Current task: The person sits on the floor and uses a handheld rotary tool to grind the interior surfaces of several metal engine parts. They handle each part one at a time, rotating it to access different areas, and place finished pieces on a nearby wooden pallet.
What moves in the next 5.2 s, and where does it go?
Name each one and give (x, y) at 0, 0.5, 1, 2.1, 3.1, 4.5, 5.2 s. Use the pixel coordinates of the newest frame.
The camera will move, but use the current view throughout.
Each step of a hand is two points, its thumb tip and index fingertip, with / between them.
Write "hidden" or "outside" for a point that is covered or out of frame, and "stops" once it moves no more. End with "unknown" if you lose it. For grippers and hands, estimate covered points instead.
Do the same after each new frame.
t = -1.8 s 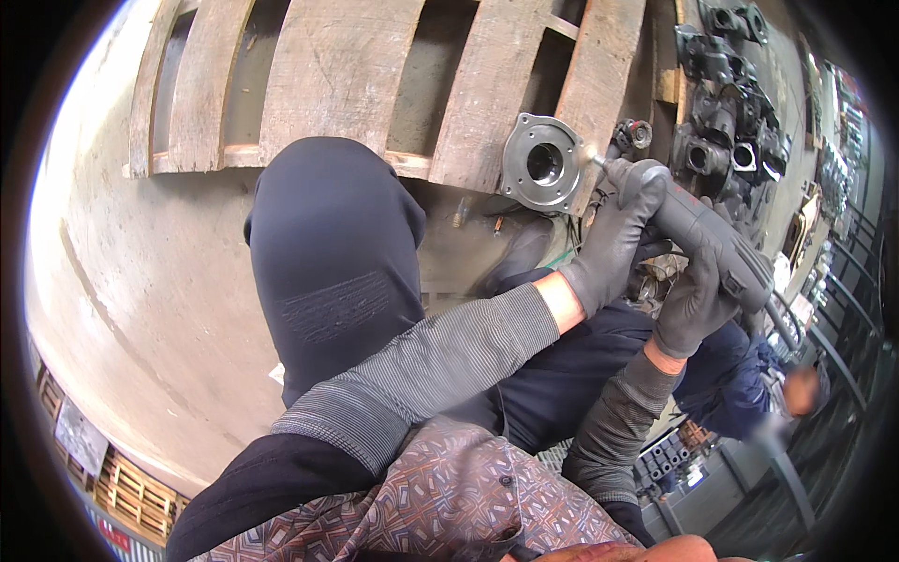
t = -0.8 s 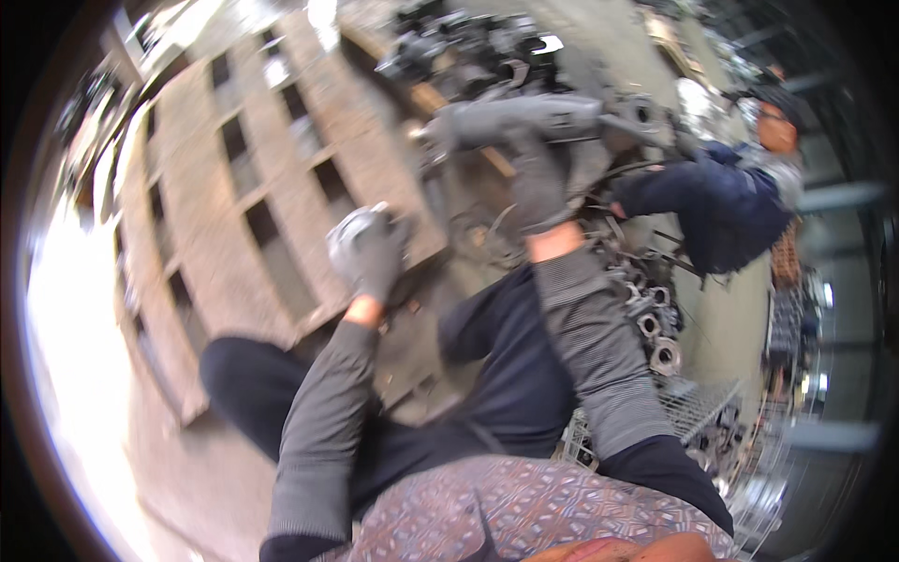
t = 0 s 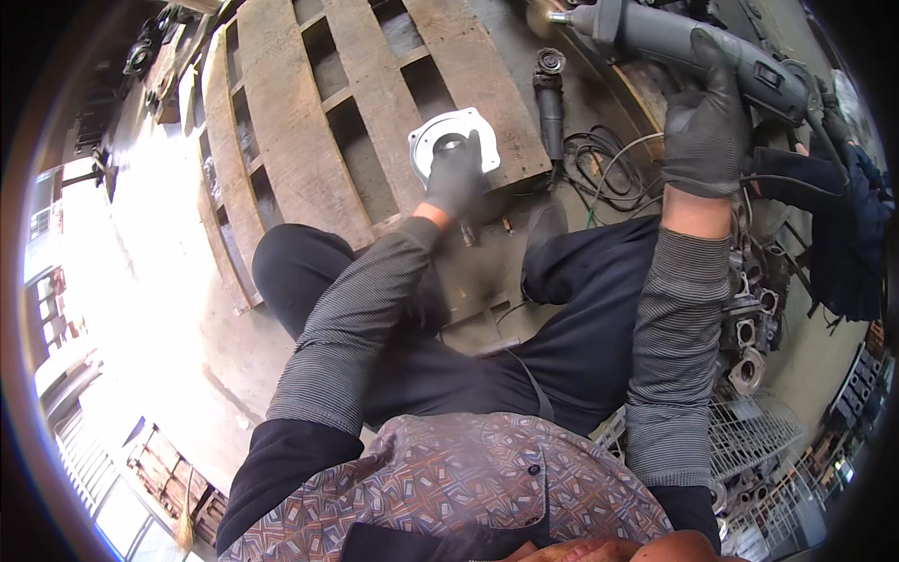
gray handheld rotary grinder: (691, 48) (699, 48) (691, 51) (552, 92) (551, 81) (585, 79) (561, 90)
flanged cast metal engine housing: (454, 149) (455, 145) (474, 145) (479, 141) (479, 141) (490, 135) (487, 137)
left hand: (475, 173)/(470, 132) (468, 140)/(477, 113) (460, 120)/(462, 128) (495, 116)/(555, 118) (512, 106)/(552, 115) (498, 135)/(475, 118) (486, 132)/(480, 131)
right hand: (691, 57)/(697, 31) (699, 62)/(703, 39) (698, 69)/(701, 43) (525, 111)/(544, 77) (534, 102)/(550, 60) (561, 89)/(592, 49) (541, 104)/(566, 62)

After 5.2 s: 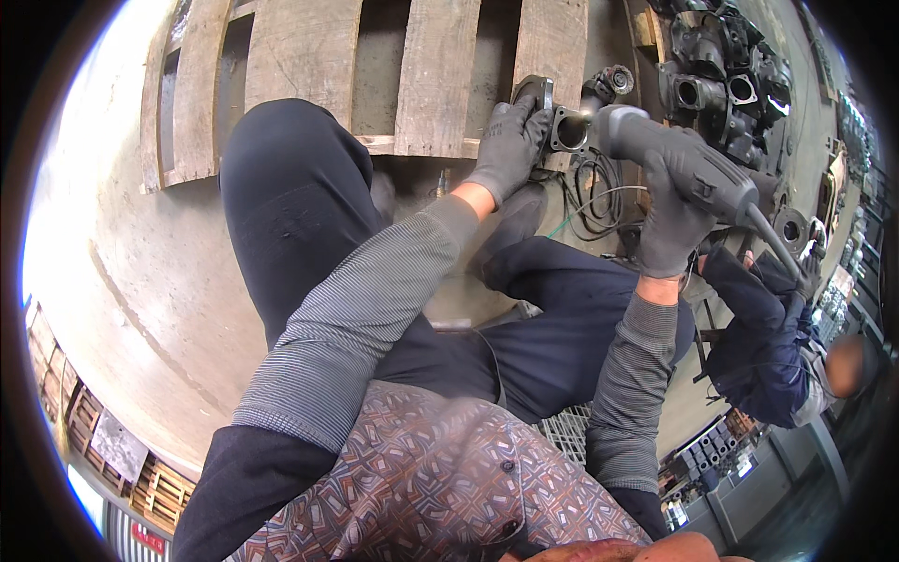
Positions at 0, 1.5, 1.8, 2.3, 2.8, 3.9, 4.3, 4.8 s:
gray handheld rotary grinder: (677, 159) (669, 162) (666, 159) (675, 165) (666, 156) (737, 183) (737, 194) (738, 201)
left hand: (546, 114)/(530, 104) (551, 114)/(532, 101) (552, 114)/(531, 100) (552, 115)/(532, 101) (553, 116)/(532, 101) (548, 160)/(533, 121) (525, 110)/(525, 111) (511, 117)/(516, 120)
right hand: (656, 156)/(695, 140) (652, 159)/(688, 142) (651, 157)/(687, 140) (659, 163)/(692, 146) (638, 155)/(675, 136) (743, 190)/(773, 192) (737, 197)/(764, 198) (730, 221)/(742, 197)

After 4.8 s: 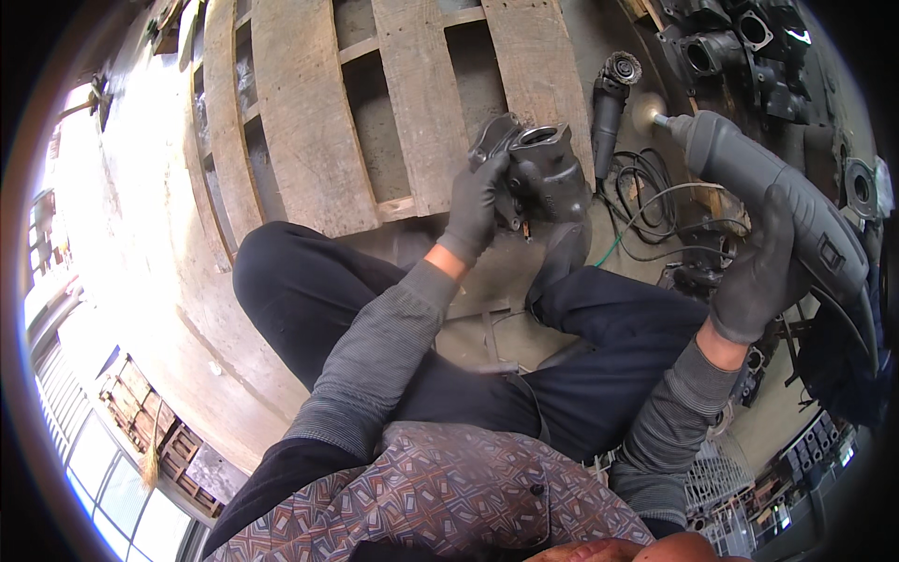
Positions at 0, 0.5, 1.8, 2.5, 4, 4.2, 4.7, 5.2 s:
gray handheld rotary grinder: (773, 187) (765, 192) (652, 139) (658, 130) (655, 129) (657, 131) (660, 130) (664, 129)
flanged cast metal engine housing: (531, 169) (565, 132) (550, 136) stops
left hand: (503, 157)/(514, 156) (517, 69)/(548, 84) (528, 118)/(534, 131) (522, 121)/(522, 137) stops
right hand: (770, 216)/(775, 181) (759, 193)/(782, 183) (615, 144)/(659, 111) (624, 133)/(668, 100) (629, 133)/(661, 106) (630, 137)/(665, 107) (636, 137)/(679, 103) (645, 132)/(687, 95)

